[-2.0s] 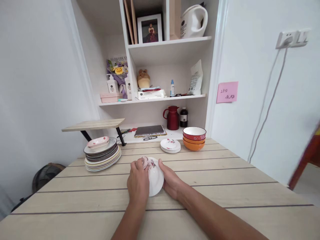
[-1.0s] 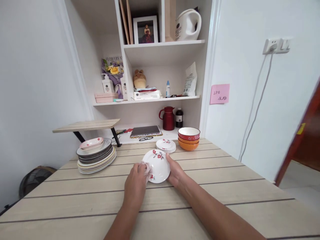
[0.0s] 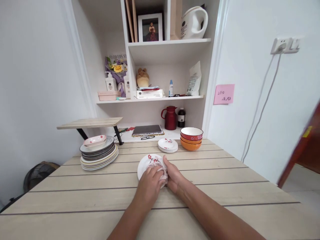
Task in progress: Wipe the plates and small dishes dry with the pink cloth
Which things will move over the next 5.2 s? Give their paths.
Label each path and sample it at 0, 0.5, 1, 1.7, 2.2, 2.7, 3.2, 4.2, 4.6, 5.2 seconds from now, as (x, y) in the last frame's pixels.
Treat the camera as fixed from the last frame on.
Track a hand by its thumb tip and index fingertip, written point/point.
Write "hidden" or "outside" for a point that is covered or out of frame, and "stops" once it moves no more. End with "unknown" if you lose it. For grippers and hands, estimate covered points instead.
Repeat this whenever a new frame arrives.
small white plate with red flowers: (151, 169) (155, 176) (151, 173) (155, 179) (153, 176) (155, 174) (156, 172) (159, 167) (152, 176) (157, 168)
pink cloth: (160, 173) (149, 167) (161, 173) (160, 173) (143, 164) (158, 174) (149, 167) (157, 171) stops
left hand: (161, 179)/(165, 173) (147, 171)/(147, 163) (163, 179)/(165, 173) (158, 177)/(162, 170) (142, 168)/(141, 161) (154, 174)/(157, 168) (147, 171)/(147, 163) (153, 175)/(156, 166) (155, 175)/(158, 164) (154, 175)/(158, 162)
right hand: (163, 155)/(154, 163) (160, 156)/(152, 163) (161, 156)/(154, 165) (160, 156)/(153, 165) (159, 158)/(151, 162) (161, 156)/(155, 162) (162, 156)/(155, 161) (169, 154)/(160, 156) (158, 157)/(152, 164) (166, 155)/(158, 159)

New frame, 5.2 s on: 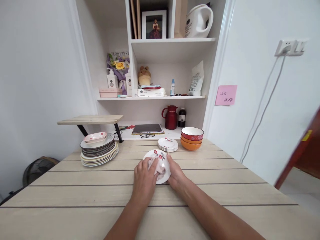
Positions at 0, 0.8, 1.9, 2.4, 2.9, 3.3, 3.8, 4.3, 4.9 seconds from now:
small white plate with red flowers: (157, 166) (156, 164) (156, 166) (154, 173) (159, 162) (154, 173) (159, 162) (152, 165) (155, 169)
pink cloth: (158, 169) (162, 169) (163, 173) (153, 162) (164, 171) (152, 160) (163, 171) (165, 175) (146, 162)
left hand: (153, 173)/(158, 160) (159, 173)/(157, 158) (154, 178)/(163, 168) (150, 166)/(152, 159) (157, 175)/(162, 168) (149, 167)/(151, 157) (157, 175)/(164, 167) (158, 175)/(168, 165) (144, 168)/(145, 154)
right hand: (166, 153)/(158, 157) (166, 152)/(158, 156) (166, 152)/(155, 158) (158, 156)/(151, 160) (166, 152)/(159, 155) (158, 155)/(151, 159) (168, 151)/(158, 155) (162, 152)/(154, 159) (162, 153)/(152, 157)

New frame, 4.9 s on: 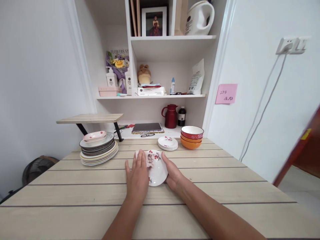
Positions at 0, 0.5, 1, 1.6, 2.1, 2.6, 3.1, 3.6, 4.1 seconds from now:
small white plate with red flowers: (154, 168) (161, 158) (163, 157) (159, 162) (166, 151) (169, 142) stops
pink cloth: (146, 161) (151, 163) (159, 168) (154, 168) (150, 164) (155, 167) (157, 170) stops
left hand: (143, 167)/(145, 153) (149, 170)/(149, 157) (154, 175)/(158, 161) (149, 173)/(151, 163) (145, 166)/(147, 160) (149, 169)/(153, 161) (151, 172)/(155, 164) stops
right hand: (162, 152)/(152, 156) (172, 148)/(163, 148) (175, 147)/(164, 146) (163, 159)/(162, 154) (170, 147)/(171, 145) (175, 139)/(174, 137) (173, 143)/(178, 137) (171, 141)/(179, 139) (174, 146)/(181, 139)

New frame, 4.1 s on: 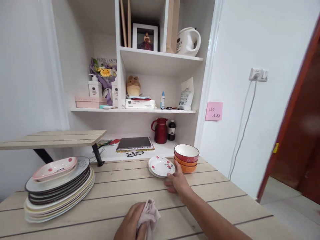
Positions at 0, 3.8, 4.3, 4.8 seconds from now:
pink square dish with cartoon print: (56, 168) (80, 221) (79, 220) (90, 195)
cream square dish with red print: (58, 176) (80, 239) (83, 222) (83, 222)
right hand: (168, 173)/(176, 162) (100, 212)/(97, 213) (102, 207)/(100, 202) (111, 186)/(108, 182)

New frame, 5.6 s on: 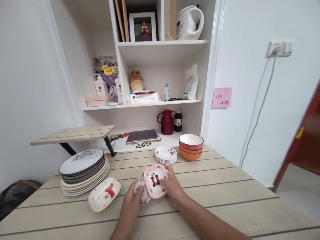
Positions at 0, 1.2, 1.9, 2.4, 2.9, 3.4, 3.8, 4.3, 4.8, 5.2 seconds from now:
pink cloth: (142, 189) (145, 175) (149, 176) (154, 186) (151, 186) (151, 184) (158, 186) (154, 188) (153, 187) (160, 187)
pink square dish with cartoon print: (157, 181) (161, 174) (161, 177) (159, 175) (158, 182) (155, 176) (160, 175) (159, 179) (156, 175) (160, 172)
left hand: (144, 184)/(144, 179) (148, 172)/(141, 167) (152, 176)/(141, 163) (158, 180)/(155, 179) (149, 183)/(150, 173) (157, 176)/(158, 179) (164, 179)/(160, 179) (152, 182)/(150, 174) (156, 175)/(159, 178) (161, 179)/(156, 178)
right hand: (162, 183)/(161, 169) (165, 179)/(164, 165) (166, 180)/(163, 166) (169, 183)/(160, 167) (165, 186)/(153, 175) (154, 184)/(153, 172) (162, 178)/(159, 175) (169, 186)/(166, 182) (158, 179)/(156, 171) (166, 173)/(162, 175)

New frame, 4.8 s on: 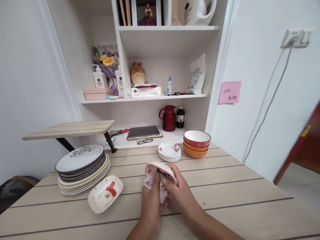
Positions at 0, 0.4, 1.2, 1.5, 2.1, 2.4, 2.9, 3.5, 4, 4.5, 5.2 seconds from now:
pink cloth: (157, 187) (164, 186) (162, 188) (163, 190) (162, 189) (161, 188) (166, 193) (161, 193) (164, 195) (162, 192) (162, 192)
pink square dish with cartoon print: (161, 173) (166, 171) (162, 171) (161, 173) (166, 176) (163, 173) (166, 173) (165, 180) (165, 174) (163, 177) (157, 171)
left hand: (160, 173)/(163, 177) (165, 177)/(160, 176) (161, 173)/(162, 178) (162, 175)/(166, 181) (158, 179)/(151, 168) (157, 172)/(157, 174) (163, 174)/(164, 177) (155, 181)/(155, 176) (159, 173)/(162, 179) (156, 180)/(150, 170) (156, 174)/(161, 179)
right hand: (164, 178)/(160, 169) (172, 172)/(168, 173) (170, 177)/(165, 165) (166, 176)/(159, 169) (175, 182)/(174, 182) (169, 180)/(164, 166) (171, 174)/(165, 165) (176, 187)/(165, 176) (165, 177)/(161, 169) (178, 185)/(170, 180) (164, 175)/(160, 167)

